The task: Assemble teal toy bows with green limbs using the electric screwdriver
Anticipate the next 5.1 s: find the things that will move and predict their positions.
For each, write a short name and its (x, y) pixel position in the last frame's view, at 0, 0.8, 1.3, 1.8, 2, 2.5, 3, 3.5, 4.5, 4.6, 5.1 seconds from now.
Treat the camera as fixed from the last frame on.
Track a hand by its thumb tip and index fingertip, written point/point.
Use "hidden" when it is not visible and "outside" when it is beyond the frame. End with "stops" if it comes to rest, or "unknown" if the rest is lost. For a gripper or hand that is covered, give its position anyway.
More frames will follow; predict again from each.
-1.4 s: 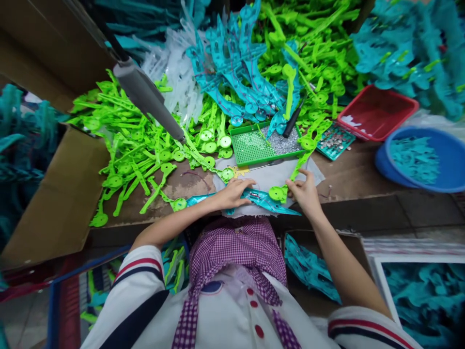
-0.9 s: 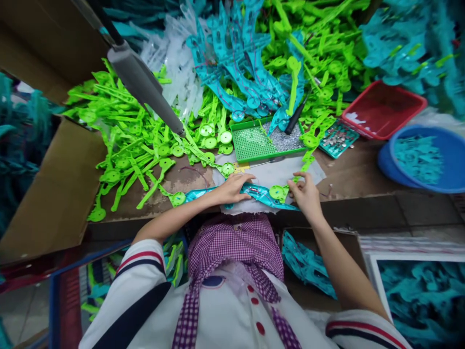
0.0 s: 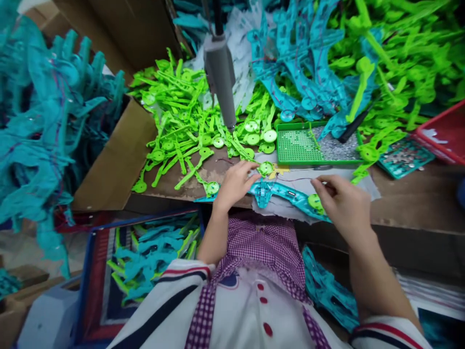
teal toy bow body: (262, 192) (264, 194) (268, 191) (274, 191) (276, 190) (231, 195) stops
green bow limb with wire: (317, 203) (340, 189) (345, 189) (346, 185) (346, 184) (336, 191) stops
green bow limb with wire: (200, 178) (200, 178) (200, 178) (200, 178) (200, 178) (200, 178) (200, 178) (200, 178) (211, 184) (212, 185) (215, 186)
left hand: (262, 174)/(263, 168) (249, 192)/(255, 190) (237, 175)/(239, 175) (198, 184)/(201, 185) (197, 188)/(196, 190) (219, 189)/(217, 185) (215, 207)/(218, 209) (219, 211)/(226, 210) (211, 188)/(213, 182) (212, 189)/(214, 183) (204, 177)/(208, 175)
right hand: (313, 180)/(315, 181) (279, 198)/(290, 174) (281, 195)/(297, 172) (287, 193)/(293, 178) (291, 194)/(297, 177) (196, 182)/(198, 175) (223, 200)/(231, 205) (210, 212)/(216, 209) (203, 170)/(209, 172) stops

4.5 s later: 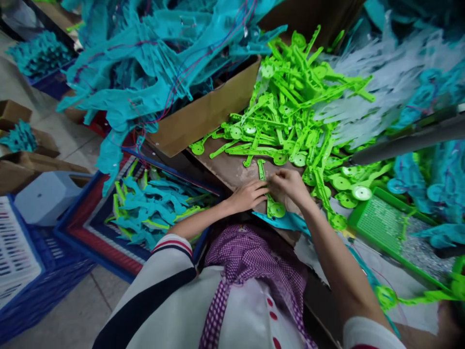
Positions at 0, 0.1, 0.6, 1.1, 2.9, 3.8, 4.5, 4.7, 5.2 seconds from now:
green bow limb with wire: (269, 194) (268, 195) (269, 198) (266, 194) (270, 193) (264, 180) (264, 185) (264, 185) (267, 195)
left hand: (268, 199)/(271, 193) (268, 200)/(271, 194) (268, 184)/(270, 183) (266, 177)/(270, 174) unknown
right hand: (272, 176)/(272, 181) (266, 176)/(268, 181) (266, 176)/(270, 179) (265, 173)/(271, 178) (278, 187)/(276, 187) (262, 189)/(262, 183) (259, 194)/(255, 191) (262, 199)/(258, 191) (271, 197)/(272, 196)

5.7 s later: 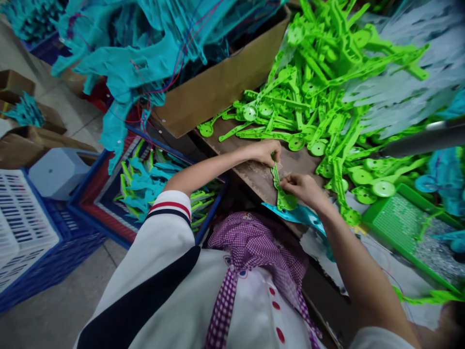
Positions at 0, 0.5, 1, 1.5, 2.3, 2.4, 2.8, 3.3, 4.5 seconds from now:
left hand: (271, 165)/(276, 164) (271, 164)/(276, 164) (272, 164)/(275, 163) (272, 163)/(276, 163) (271, 164)/(275, 163) (271, 164)/(275, 164) (272, 164)/(275, 163) (280, 183)/(282, 184) (273, 194)/(280, 196)
right hand: (280, 184)/(280, 187) (279, 183)/(281, 187) (279, 184)/(283, 188) (277, 181)/(279, 184) (278, 181)/(282, 184) (284, 184)/(287, 186) (286, 205)/(284, 206) (291, 197)/(290, 200) (298, 213)/(294, 208)

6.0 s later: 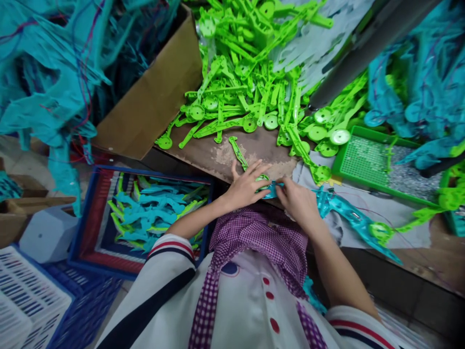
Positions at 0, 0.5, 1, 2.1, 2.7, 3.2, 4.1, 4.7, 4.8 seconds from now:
teal toy bow body: (325, 202) (333, 202) (340, 203) (336, 201) (333, 201) (345, 209) (340, 205) (324, 201) (325, 200)
green bow limb with wire: (243, 163) (245, 163) (245, 162) (245, 163) (245, 161) (245, 161) (247, 165) (260, 173) (260, 173)
left hand: (270, 191)/(271, 185) (269, 192)/(278, 188) (269, 191)/(277, 189) (269, 191)/(277, 189) (268, 190)/(277, 188) (268, 190)/(276, 189) (265, 192)/(277, 187) (270, 114)/(271, 96) (272, 125)/(273, 112)
right hand: (277, 188)/(278, 184) (284, 186)/(284, 187) (299, 187)/(300, 194) (283, 185)/(284, 185) (281, 182)/(286, 186) (301, 186)/(303, 190) (302, 188)/(304, 190) (309, 194)/(310, 191) (310, 195)/(312, 191)

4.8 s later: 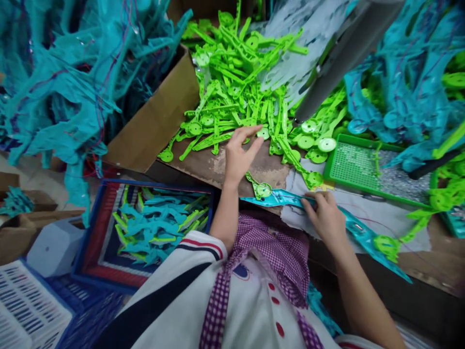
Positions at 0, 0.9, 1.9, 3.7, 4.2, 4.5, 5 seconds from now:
green bow limb with wire: (253, 181) (244, 169) (247, 170) stops
translucent plastic blade insert: hidden hidden hidden hidden (199, 184) (184, 176) (222, 162)
left hand: (260, 138)/(260, 126) (253, 182)/(252, 179) (253, 181)/(253, 179) (287, 60)/(287, 74) (191, 184)/(188, 184) (184, 168)/(187, 166) (231, 161)/(225, 145)
right hand: (305, 200)/(307, 196) (256, 192)/(254, 186) (261, 179)/(260, 179) (262, 187)/(256, 185) stops

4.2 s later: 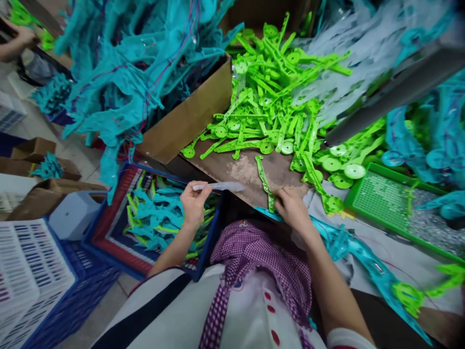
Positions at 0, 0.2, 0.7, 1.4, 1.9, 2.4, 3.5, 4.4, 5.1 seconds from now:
translucent plastic blade insert: (220, 186) (207, 179) (244, 173) (240, 172) (254, 185) (259, 186) (262, 195) (258, 191) (258, 191)
green limb cover: (248, 145) (248, 145) (248, 145) (248, 145) (248, 145) (248, 145) (248, 145) (249, 143) (266, 190)
left hand: (210, 184)/(206, 183) (208, 168)/(210, 167) (252, 169)/(249, 152) (248, 174)/(240, 157) (259, 179)/(252, 172) (262, 177)/(257, 167) (266, 183)/(263, 165) (244, 147)/(253, 140) (253, 177)/(260, 166)
right hand: (276, 200)/(271, 198) (276, 200)/(271, 197) (276, 200)/(270, 197) (276, 200)/(270, 196) (277, 200)/(272, 199) (277, 200)/(271, 198) (275, 201)/(270, 199) (284, 192)/(280, 183) (283, 203)/(287, 194)

